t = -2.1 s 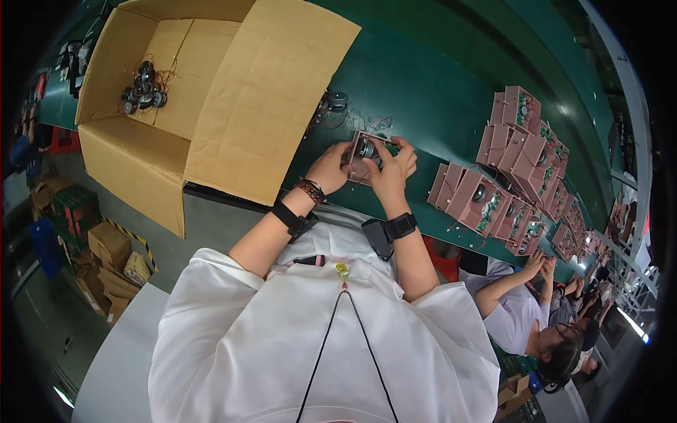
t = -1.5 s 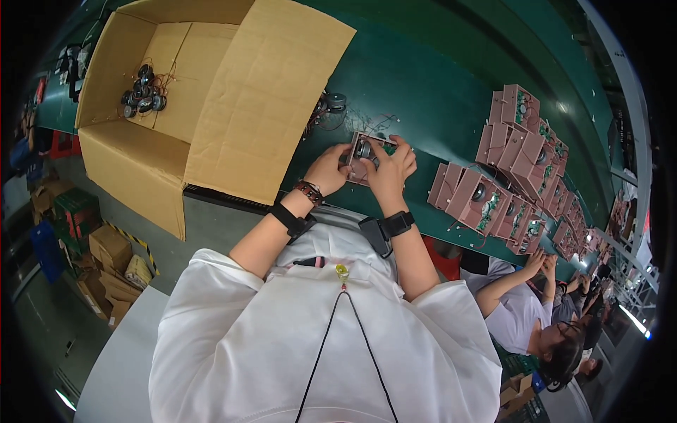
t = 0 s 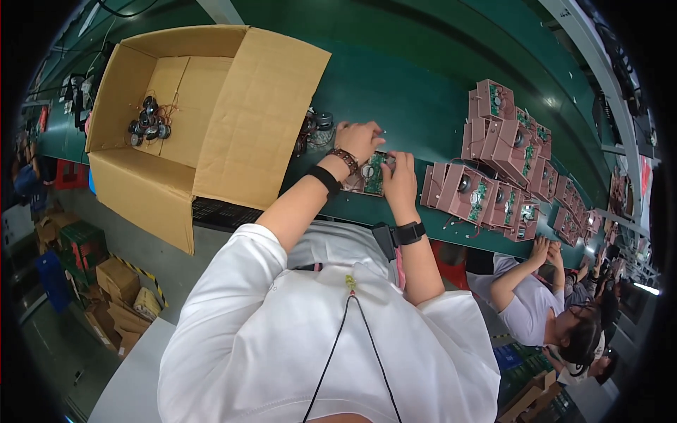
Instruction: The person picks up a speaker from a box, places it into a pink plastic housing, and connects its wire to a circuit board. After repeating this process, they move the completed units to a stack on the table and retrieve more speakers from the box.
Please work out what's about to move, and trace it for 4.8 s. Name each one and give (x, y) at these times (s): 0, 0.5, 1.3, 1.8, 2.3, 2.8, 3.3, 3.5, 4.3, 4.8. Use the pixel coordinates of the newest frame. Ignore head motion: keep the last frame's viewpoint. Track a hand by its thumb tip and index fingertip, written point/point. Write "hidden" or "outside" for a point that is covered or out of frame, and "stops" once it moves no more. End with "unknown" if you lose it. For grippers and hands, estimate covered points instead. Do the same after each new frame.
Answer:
left hand: (379, 138)/(375, 126) (370, 153)/(367, 152) (368, 162)/(365, 156) (342, 170)/(332, 154) (350, 173)/(343, 158) (373, 165)/(370, 163) (364, 154)/(364, 152) (360, 153)/(358, 142) (345, 176)/(341, 160) (347, 181)/(341, 164)

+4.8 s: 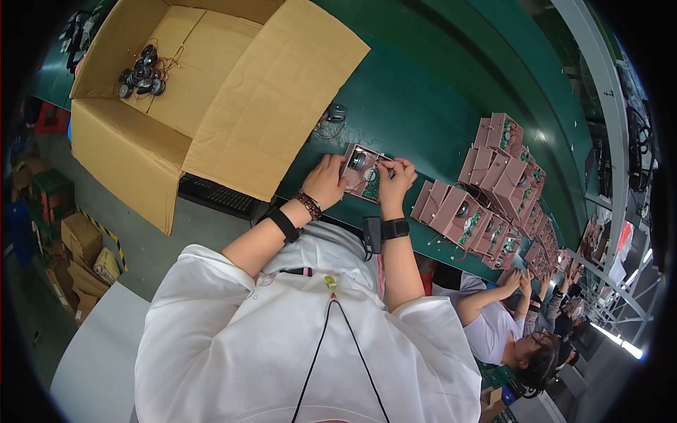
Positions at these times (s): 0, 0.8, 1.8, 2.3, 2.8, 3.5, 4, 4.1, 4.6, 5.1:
pink housing with circuit board: (363, 173) (360, 174) (370, 173) (401, 197) stops
round black speaker: (358, 161) (355, 161) (365, 162) (395, 185) stops
pink housing with circuit board: (505, 134) (505, 134) (505, 134) (505, 134) (497, 132) (400, 181) (357, 174) (353, 174) (360, 191) (375, 195)
pink housing with speaker: (516, 186) (516, 186) (516, 186) (516, 186) (516, 186) (516, 186) (516, 186) (517, 182) (552, 199) (527, 192)
left hand: (344, 178)/(341, 160) (342, 181)/(338, 165) (346, 179)/(350, 155) (413, 134)/(410, 123) (484, 108)/(474, 100) (357, 145)/(347, 143) (321, 152)/(313, 152) (319, 154)/(311, 154) (326, 170)/(321, 166) (336, 173)/(331, 168)
right hand: (378, 167)/(382, 164) (379, 168)/(382, 166) (394, 195)/(406, 179) (470, 257)/(476, 242) (476, 258)/(482, 244) (402, 247)/(407, 223) (446, 213)/(456, 207) (491, 201)/(502, 199) (534, 216)/(540, 218) (508, 205)/(513, 206)

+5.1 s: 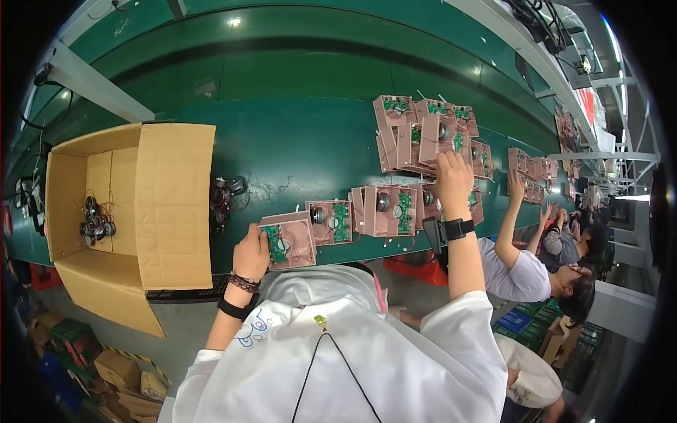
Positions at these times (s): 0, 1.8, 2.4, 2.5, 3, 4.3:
pink housing with circuit board: (287, 240) (302, 231) (337, 217) stops
pink housing with speaker: (444, 142) (494, 208) (517, 196) stops
pink housing with speaker: (469, 206) (469, 206) (473, 213) (485, 220) (473, 218) (482, 215)
stack of pink housings: (390, 210) (390, 210) (390, 210) (388, 211) (385, 213) (373, 212)
left hand: (263, 233)/(259, 231) (285, 218)/(280, 219) (341, 198)/(335, 181) (347, 205)/(339, 188) (357, 214)/(341, 195) (347, 217)/(330, 198)
right hand: (438, 165)/(442, 162) (462, 231)/(463, 228) (481, 221)/(478, 221) (492, 228)/(489, 229) (481, 226)/(478, 230) (465, 219)/(466, 224)

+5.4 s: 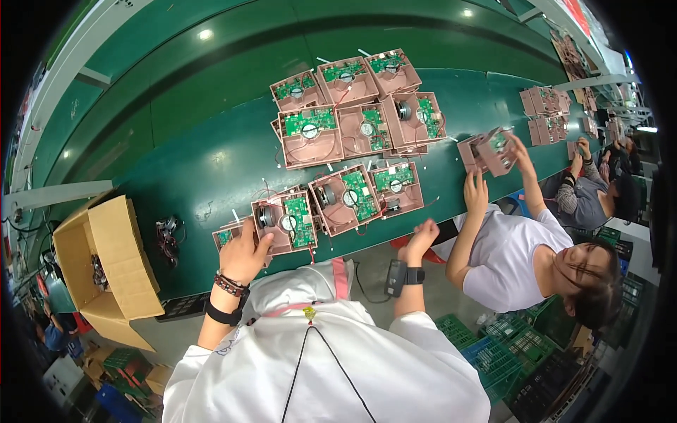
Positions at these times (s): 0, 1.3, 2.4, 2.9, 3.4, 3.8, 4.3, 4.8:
stack of pink housings: (285, 222) (282, 222) (309, 216) (298, 220) (291, 223) (308, 225) (369, 203) (380, 201)
stack of pink housings: (345, 200) (345, 200) (381, 194) (364, 200) (353, 205) (370, 206) (424, 194) (430, 189)
left hand: (269, 235)/(251, 228) (267, 232)/(250, 224) (280, 227)/(267, 219) (258, 163)/(254, 164) (289, 176)/(289, 192) (297, 174)/(299, 192) (323, 181)/(331, 185) (334, 203)/(342, 201)
right hand: (426, 218)/(429, 216) (394, 213)/(386, 211) (405, 195)/(404, 205) (401, 216)/(400, 208) (375, 217)/(371, 213) (382, 220)/(383, 211) (424, 211)/(424, 204) (449, 115)/(457, 112)

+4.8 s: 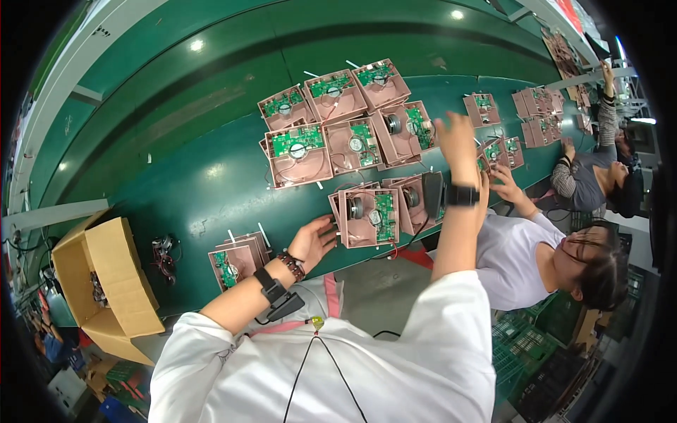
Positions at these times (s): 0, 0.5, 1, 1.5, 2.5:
pink housing with speaker: (406, 130) (447, 110) (435, 124) (433, 207) (452, 145)
left hand: (324, 220)/(333, 217) (308, 244)/(316, 244) (320, 249)/(328, 248) (294, 240)/(303, 238) (217, 257)/(218, 251)
right hand: (436, 125)/(445, 121) (469, 106)/(474, 111) (463, 120)/(470, 125) (466, 194)/(475, 195) (477, 137)/(482, 137)

